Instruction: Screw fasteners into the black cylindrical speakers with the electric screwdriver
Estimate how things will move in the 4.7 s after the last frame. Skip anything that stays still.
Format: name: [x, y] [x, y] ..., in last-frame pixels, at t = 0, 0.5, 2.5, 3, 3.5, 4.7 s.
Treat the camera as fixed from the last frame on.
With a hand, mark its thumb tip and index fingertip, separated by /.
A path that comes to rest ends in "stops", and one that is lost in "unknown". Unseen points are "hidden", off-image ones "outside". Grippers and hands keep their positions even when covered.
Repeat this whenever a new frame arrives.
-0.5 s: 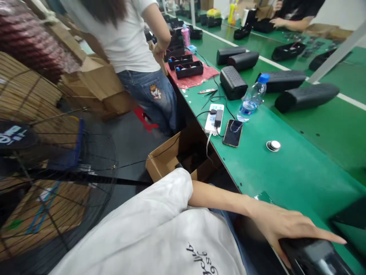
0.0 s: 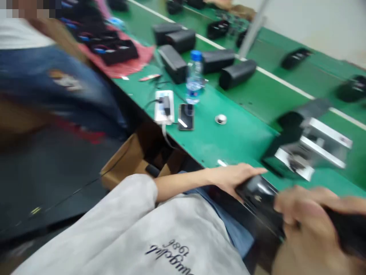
black cylindrical speaker: [269, 202] [279, 207] [261, 192] [252, 184] [278, 206] [277, 205]
left hand: [249, 208]/[269, 170] [241, 198]/[267, 167] [247, 204]/[266, 168] [248, 203]/[269, 168] [242, 199]/[266, 168] [245, 201]/[264, 166]

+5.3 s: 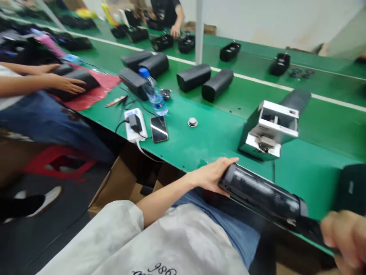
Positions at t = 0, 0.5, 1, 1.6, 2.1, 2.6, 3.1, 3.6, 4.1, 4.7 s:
black electric screwdriver: hidden hidden hidden outside outside outside hidden hidden outside [307, 211]
black cylindrical speaker: [263, 195] [256, 193] [259, 191] [258, 190] [257, 189] [258, 190] [256, 191] [262, 195] [276, 136] [286, 91]
left hand: [228, 199]/[238, 159] [227, 201]/[239, 159] [227, 195]/[237, 156] [226, 193]/[237, 155] [226, 193]/[235, 154] [226, 192]/[234, 154] [221, 188]/[232, 161] [224, 190]/[234, 158] unknown

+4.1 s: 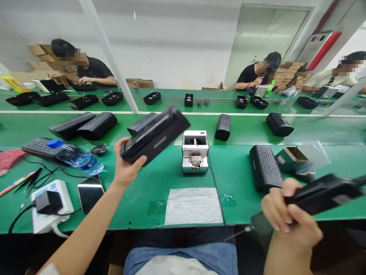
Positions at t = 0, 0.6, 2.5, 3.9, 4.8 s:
black electric screwdriver: [303, 202] [241, 200] [228, 148] [163, 147] [177, 148]
black cylindrical speaker: [197, 152] [196, 122] [189, 132] stops
black cylindrical speaker: [163, 125] [163, 125] [206, 207] [210, 206] [203, 208]
right hand: [296, 205]/[293, 199] [236, 195]/[234, 194] [216, 142]/[223, 136] [146, 141]/[160, 134] [145, 164]/[166, 160]

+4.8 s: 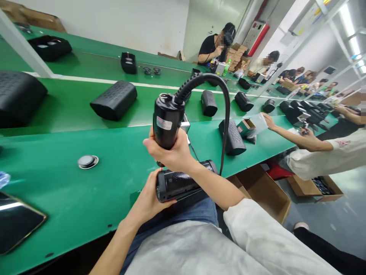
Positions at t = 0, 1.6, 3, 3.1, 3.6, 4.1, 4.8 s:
black electric screwdriver: [167, 126] [196, 127] [205, 106] [197, 103] [199, 110] [234, 125] [229, 129]
left hand: [174, 195]/[165, 170] [177, 203]/[165, 170] [177, 203]/[165, 169] [178, 203]/[165, 170] [177, 202]/[165, 169] [176, 202]/[164, 170] [173, 199]/[163, 171]
right hand: [128, 152]/[152, 143] [178, 115]/[182, 108] [192, 97]/[202, 92] [184, 99]/[194, 95] [174, 119]/[190, 112] [223, 121]/[230, 117] [208, 135]/[216, 134]

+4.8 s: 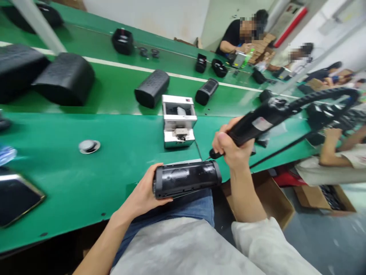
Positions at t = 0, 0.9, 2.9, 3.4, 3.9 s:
black electric screwdriver: [247, 130] [216, 81] hidden hidden [228, 105]
black cylindrical speaker: [187, 179] [190, 179] [182, 178] [196, 181] [191, 179]
left hand: [171, 195]/[165, 166] [175, 200]/[166, 164] [176, 208]/[171, 169] [178, 208]/[170, 166] [176, 201]/[166, 164]
right hand: [218, 134]/[228, 134] [185, 75]/[201, 83] unknown

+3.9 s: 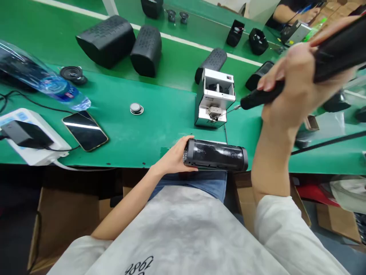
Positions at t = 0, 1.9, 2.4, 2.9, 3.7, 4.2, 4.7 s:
black electric screwdriver: [312, 69] [204, 168] [253, 101] [291, 50] hidden hidden [264, 175]
black cylindrical speaker: [216, 156] [207, 159] [216, 157] stops
right hand: [282, 77]/[293, 82] [185, 161]/[191, 155] unknown

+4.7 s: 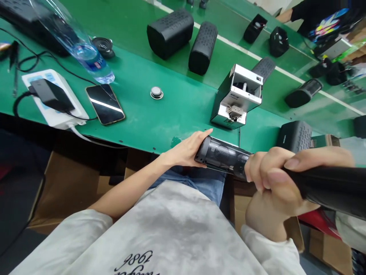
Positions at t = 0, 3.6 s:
black electric screwdriver: [315, 183] outside
right hand: [259, 170]/[291, 173] outside

